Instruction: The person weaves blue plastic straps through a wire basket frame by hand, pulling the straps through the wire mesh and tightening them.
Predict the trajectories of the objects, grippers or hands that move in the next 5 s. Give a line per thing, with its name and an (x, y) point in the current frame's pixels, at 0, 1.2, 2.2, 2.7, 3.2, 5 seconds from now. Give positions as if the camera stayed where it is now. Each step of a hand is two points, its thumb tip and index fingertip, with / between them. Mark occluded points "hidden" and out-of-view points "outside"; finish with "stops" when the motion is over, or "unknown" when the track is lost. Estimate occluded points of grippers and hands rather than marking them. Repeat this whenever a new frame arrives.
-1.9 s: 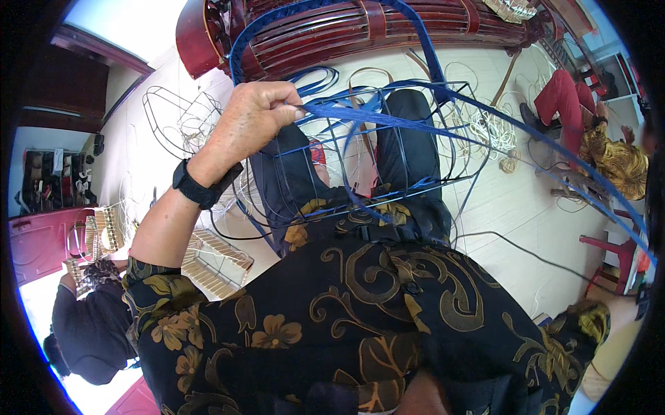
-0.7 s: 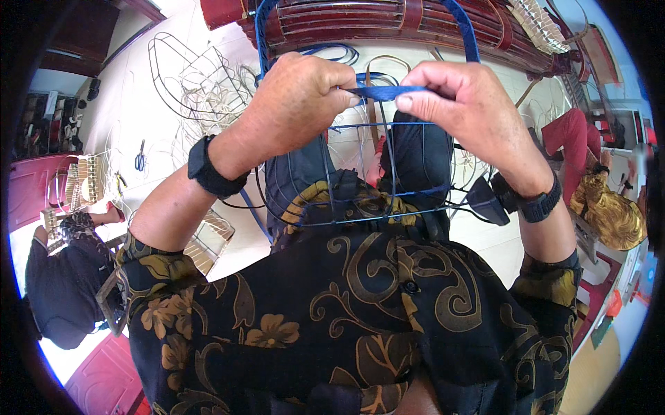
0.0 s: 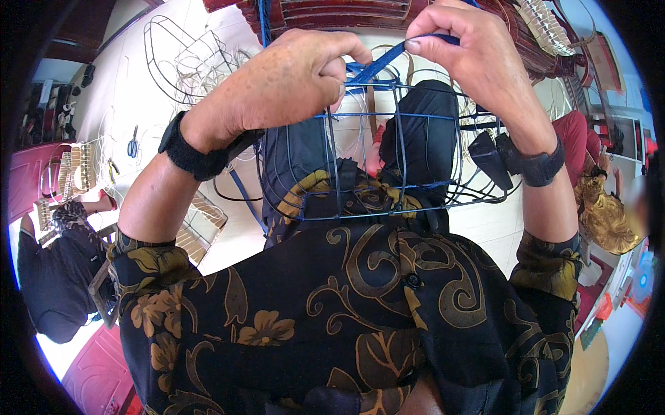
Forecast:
wire basket frame with blue handle: (369, 145) (368, 133) (392, 142) (395, 140) (392, 136) (395, 146)
long blue plastic strap: (382, 62) (393, 61) (396, 96) (397, 94) (400, 97) (416, 95)
left hand: (334, 83)/(367, 59) (347, 63)/(334, 65) (374, 71)/(365, 95) (380, 74)/(371, 91) (376, 76)/(360, 82) (371, 81)/(377, 84)
right hand: (414, 44)/(417, 37) (431, 61)/(439, 53) (437, 129)/(432, 122) (437, 137)/(443, 131) (444, 135)/(453, 118) (447, 30)/(415, 10)

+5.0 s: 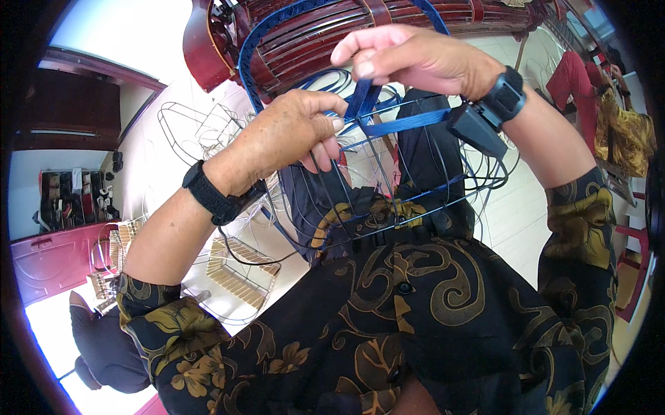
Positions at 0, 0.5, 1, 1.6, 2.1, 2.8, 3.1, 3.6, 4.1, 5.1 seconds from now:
wire basket frame with blue handle: (379, 166) (371, 156) (380, 156) (385, 152) (359, 164) (356, 167) (357, 169) (360, 169) (364, 165) (391, 156)
long blue plastic strap: (374, 119) (433, 91) (460, 144) (435, 185) (386, 137) (354, 110) (355, 116) (355, 123) (386, 166) (390, 175)
left hand: (339, 121)/(348, 120) (323, 123)/(335, 122) (325, 110)/(336, 107) (320, 116)/(332, 118) (326, 115)/(337, 114) (335, 113)/(346, 110) (341, 113)/(352, 114) (348, 116)/(351, 121) (348, 114)/(346, 111) (343, 118)/(340, 107)

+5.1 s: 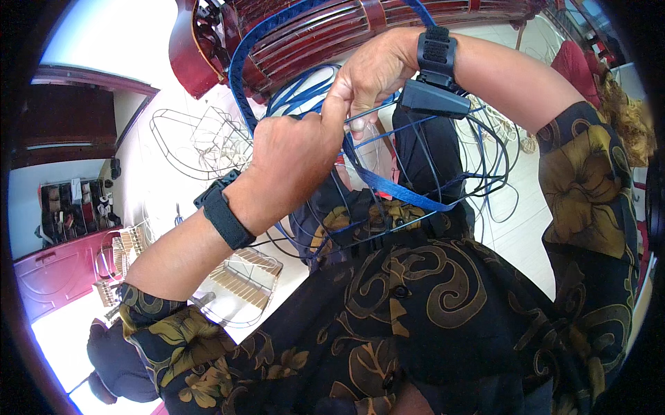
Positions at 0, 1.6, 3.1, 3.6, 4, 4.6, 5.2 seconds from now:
wire basket frame with blue handle: (384, 166) (380, 167) (362, 173) (361, 174) (365, 170) stops
long blue plastic strap: (384, 185) (464, 97) (353, 114) (360, 114) (362, 118) stops
left hand: (333, 127)/(329, 117) (324, 128)/(337, 121) (331, 124)/(342, 113) (331, 131)/(331, 125) (333, 132)/(335, 128) (333, 132)/(339, 123) (341, 122)/(350, 117)

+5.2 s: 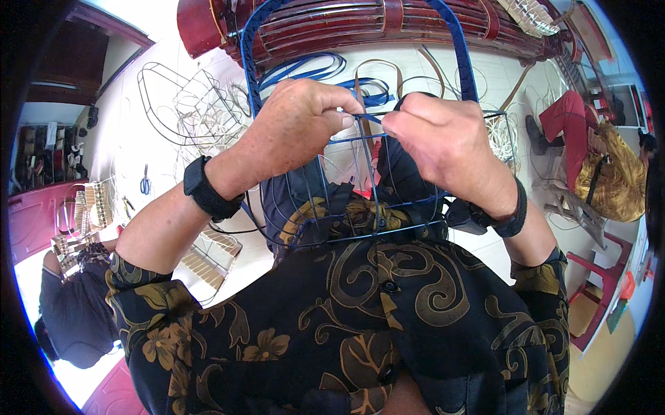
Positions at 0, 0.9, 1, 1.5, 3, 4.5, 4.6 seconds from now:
long blue plastic strap: (372, 119) (370, 119) (370, 122) (388, 147) (389, 208) (404, 196) (404, 195)
left hand: (347, 114)/(356, 111) (354, 112)/(354, 118) (354, 112)/(351, 121) (344, 108)/(335, 120) (343, 178)/(339, 181) (338, 170)/(348, 157) (339, 169)/(347, 153)
right hand: (397, 137)/(406, 134) (400, 147)/(403, 141) (402, 147)/(405, 137) (381, 136)/(395, 110) (467, 177)/(467, 157) (344, 150)/(355, 168) (340, 158)/(355, 173)

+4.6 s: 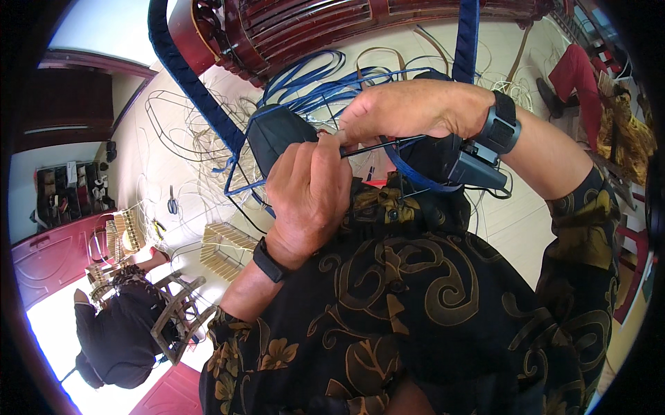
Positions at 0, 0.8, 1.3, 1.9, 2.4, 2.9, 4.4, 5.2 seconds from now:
wire basket frame with blue handle: (359, 154) (351, 160) (343, 161) (361, 149) (354, 152) (357, 147) (364, 136) (350, 146)
long blue plastic strap: (403, 171) (367, 134) (361, 144) (364, 118) (412, 113) (481, 160) (417, 182) (351, 102)
left hand: (333, 155)/(334, 138) (341, 160)/(336, 156) (331, 156)/(335, 148) (331, 156)/(342, 146) (329, 151)/(340, 140) (314, 134)/(320, 123) (321, 139)/(334, 127) (321, 103)/(325, 93)
right hand: (331, 144)/(352, 157) (365, 139)/(363, 129) (374, 145)/(377, 132) (522, 109)/(504, 64) (469, 123)/(454, 104) unknown

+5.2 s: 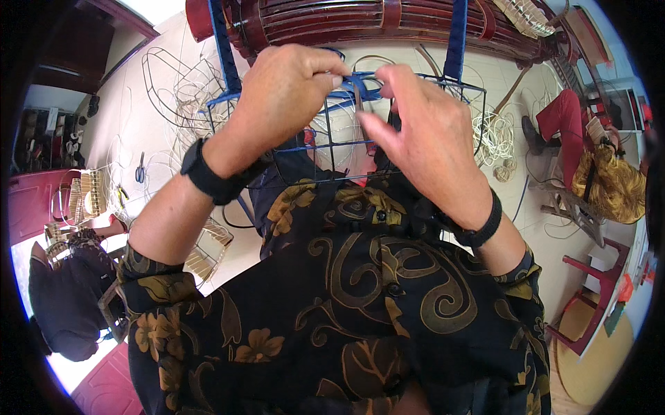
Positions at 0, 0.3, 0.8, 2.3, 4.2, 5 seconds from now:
wire basket frame with blue handle: (348, 124) (348, 122) (355, 118) (364, 120) (372, 122) (376, 121)
long blue plastic strap: (359, 83) (364, 62) (359, 60) (366, 75) (400, 131) (406, 123)
left hand: (331, 76)/(336, 70) (335, 64)/(344, 61) (326, 69)/(342, 62) (341, 71)/(348, 73) (355, 68)/(367, 64) (355, 84)/(357, 78)
right hand: (374, 114)/(388, 86) (390, 61)/(385, 53) (388, 47)/(392, 47) (396, 108)/(398, 99) (400, 57)/(379, 36) (364, 56)/(348, 53)

